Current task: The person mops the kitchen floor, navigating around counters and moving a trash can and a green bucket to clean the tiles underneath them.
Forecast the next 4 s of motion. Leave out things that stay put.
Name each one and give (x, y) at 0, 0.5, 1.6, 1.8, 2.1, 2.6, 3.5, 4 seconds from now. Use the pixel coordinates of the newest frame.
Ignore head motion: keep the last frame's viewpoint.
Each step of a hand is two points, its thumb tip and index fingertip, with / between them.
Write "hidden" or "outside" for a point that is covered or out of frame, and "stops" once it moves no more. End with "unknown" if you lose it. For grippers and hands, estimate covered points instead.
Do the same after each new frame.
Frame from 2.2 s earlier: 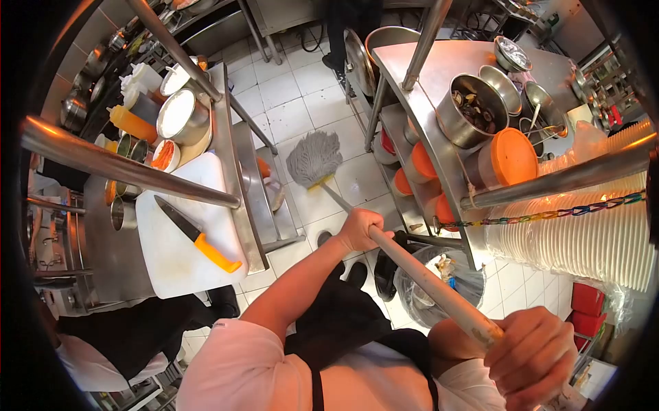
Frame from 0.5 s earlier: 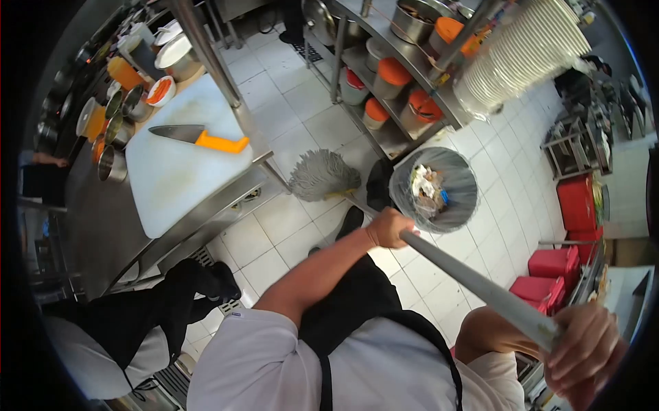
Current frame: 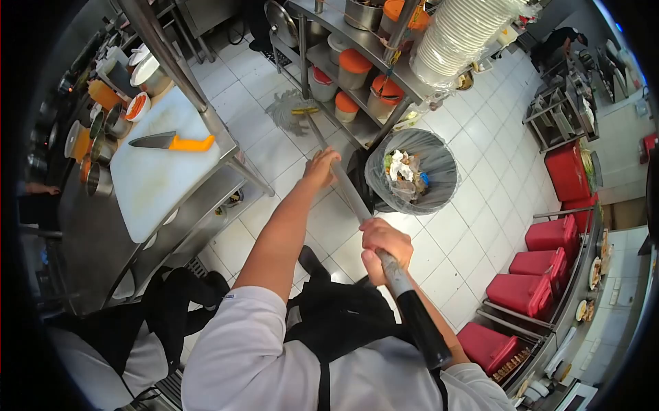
grey string mop with long handle: (343, 180) (442, 277) (455, 320) (432, 275) (362, 191) (407, 159) (368, 240) (369, 311)
left hand: (335, 170)/(335, 160) (429, 255)/(411, 253) (426, 279)/(412, 281) (405, 239)/(395, 242) (340, 176)/(337, 174) (397, 165)/(385, 158) (329, 227)/(325, 233) (359, 273)/(356, 280)
right hand: (367, 252)/(371, 247) (569, 388)/(568, 369) (560, 398)/(567, 371) (554, 368)/(544, 342) (448, 254)/(443, 250) (582, 150)/(562, 150) (490, 221)/(484, 214) (534, 205)/(501, 215)

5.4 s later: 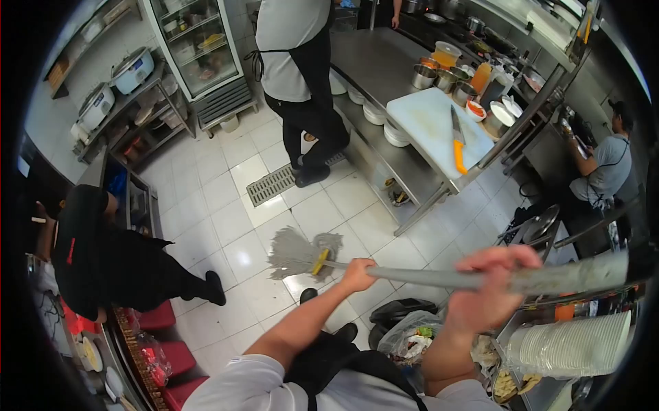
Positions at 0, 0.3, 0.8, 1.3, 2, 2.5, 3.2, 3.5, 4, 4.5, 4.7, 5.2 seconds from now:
grey string mop with long handle: (383, 272) (382, 277) (289, 306) (210, 340) (354, 317) (387, 330) (232, 403) (242, 408) outside outside outside outside
left hand: (383, 269)/(371, 270) (383, 280)/(379, 275) (305, 303)/(302, 302) (213, 344)/(211, 340) (362, 308)/(357, 309) (406, 311)/(400, 313) (251, 379)/(250, 381) (244, 396)/(240, 397) (338, 394)/(333, 392) (384, 406)/(381, 404) outside outside
right hand: (504, 263)/(498, 253) (482, 267)/(470, 282) (352, 299)/(350, 312) (203, 336)/(205, 339) (390, 344)/(397, 352) (407, 382)/(414, 383) outside outside outside outside unknown

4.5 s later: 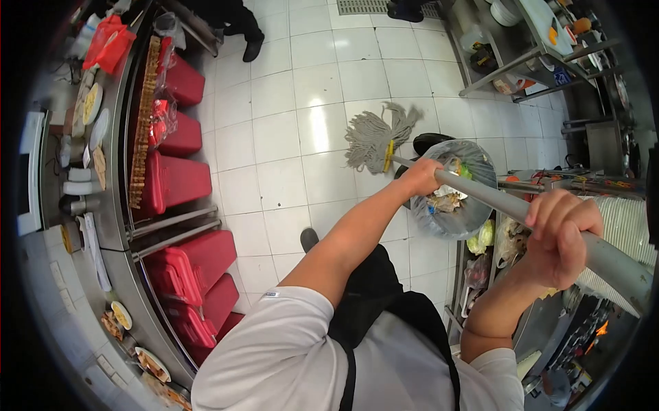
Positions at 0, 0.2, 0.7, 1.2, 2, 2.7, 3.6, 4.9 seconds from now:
grey string mop with long handle: (449, 179) (385, 213) (251, 211) (185, 200) (260, 203) (251, 191) (264, 272) (300, 231)
black trash can with clear liner: (451, 191) (451, 191) (451, 191) (451, 191) (456, 145) (461, 121) stops
left hand: (442, 180)/(438, 177) (393, 203)/(388, 201) (245, 214)/(243, 211) (204, 196)/(205, 206) (273, 182)/(271, 187) (281, 189)/(277, 193) (224, 280)/(239, 278) (259, 265)/(269, 264)
right hand: (569, 231)/(563, 236) (514, 308)/(511, 306) (234, 246)/(246, 222) (426, 256)/(420, 258) (452, 175)/(455, 182) (385, 210)/(374, 175) (468, 235)/(470, 236) (466, 191)/(469, 192)

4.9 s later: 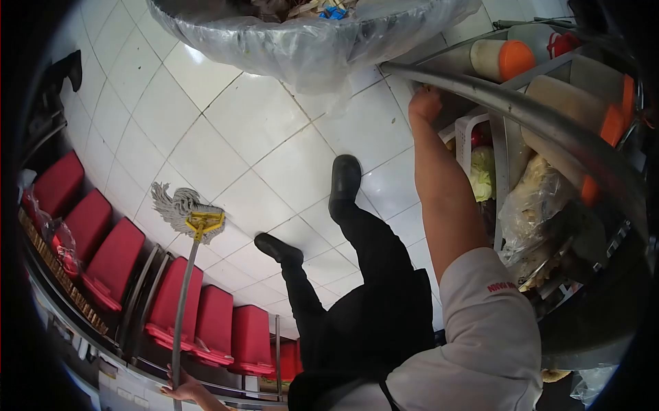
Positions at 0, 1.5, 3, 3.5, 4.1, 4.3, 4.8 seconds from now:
grey string mop with long handle: (183, 298) (165, 358) outside outside outside outside outside
left hand: (161, 385)/(168, 378) (151, 372)/(155, 367) (476, 373)/(476, 369) (295, 393)/(289, 393) (247, 356)/(244, 358) (287, 366)/(282, 366) (489, 367)/(483, 365)
right hand: (419, 89)/(427, 87) (232, 351)/(231, 334) unknown

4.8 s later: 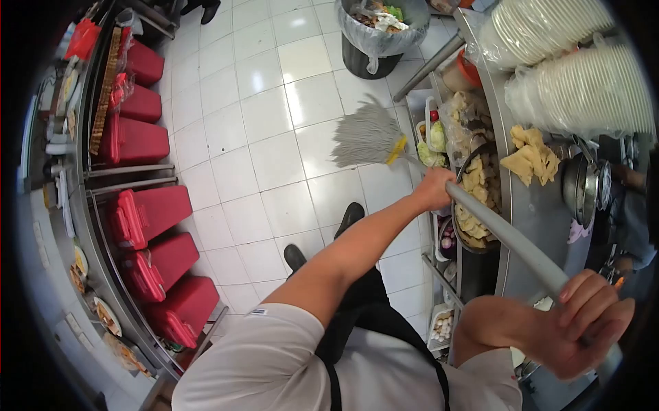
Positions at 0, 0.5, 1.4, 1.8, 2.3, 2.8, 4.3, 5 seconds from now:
grey string mop with long handle: (459, 194) (341, 299) (253, 323) (364, 357) (423, 357) (377, 366) (399, 356) (379, 384)
left hand: (459, 193)/(452, 188) (371, 255)/(363, 253) (257, 286)/(251, 285) (371, 293)/(364, 287) (426, 299)/(424, 292) (387, 314)/(384, 309) (404, 311)/(400, 309) (397, 347)/(388, 346)
right hand: (611, 331)/(590, 331) outside (281, 389)/(286, 390) outside outside outside outside outside

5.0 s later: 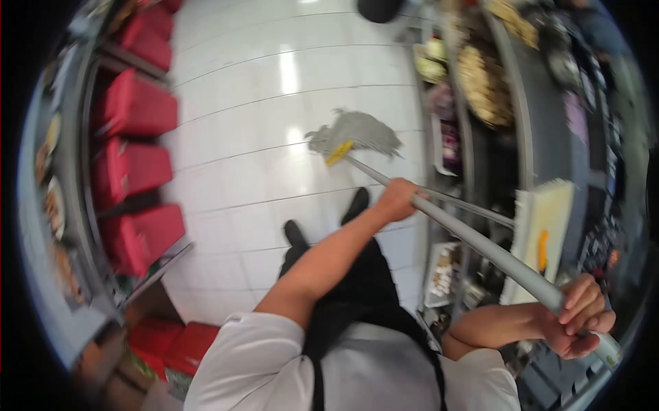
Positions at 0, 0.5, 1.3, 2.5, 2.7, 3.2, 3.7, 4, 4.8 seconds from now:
grey string mop with long handle: (426, 207) (220, 252) (415, 311) (470, 145) (494, 187) (481, 340) (396, 349) (292, 347) (432, 351)
left hand: (427, 198)/(413, 200) (232, 228)/(227, 234) (399, 266)/(390, 257) (436, 131)/(447, 123) (451, 171)/(465, 161) (451, 309)/(449, 302) (390, 315)/(391, 312) (312, 298)/(310, 297) (441, 307)/(434, 305)
right hand: (593, 343)/(588, 327) (254, 309)/(254, 308) outside (504, 216)/(505, 219) (551, 267)/(543, 273) (540, 410)/(548, 397) outside outside outside

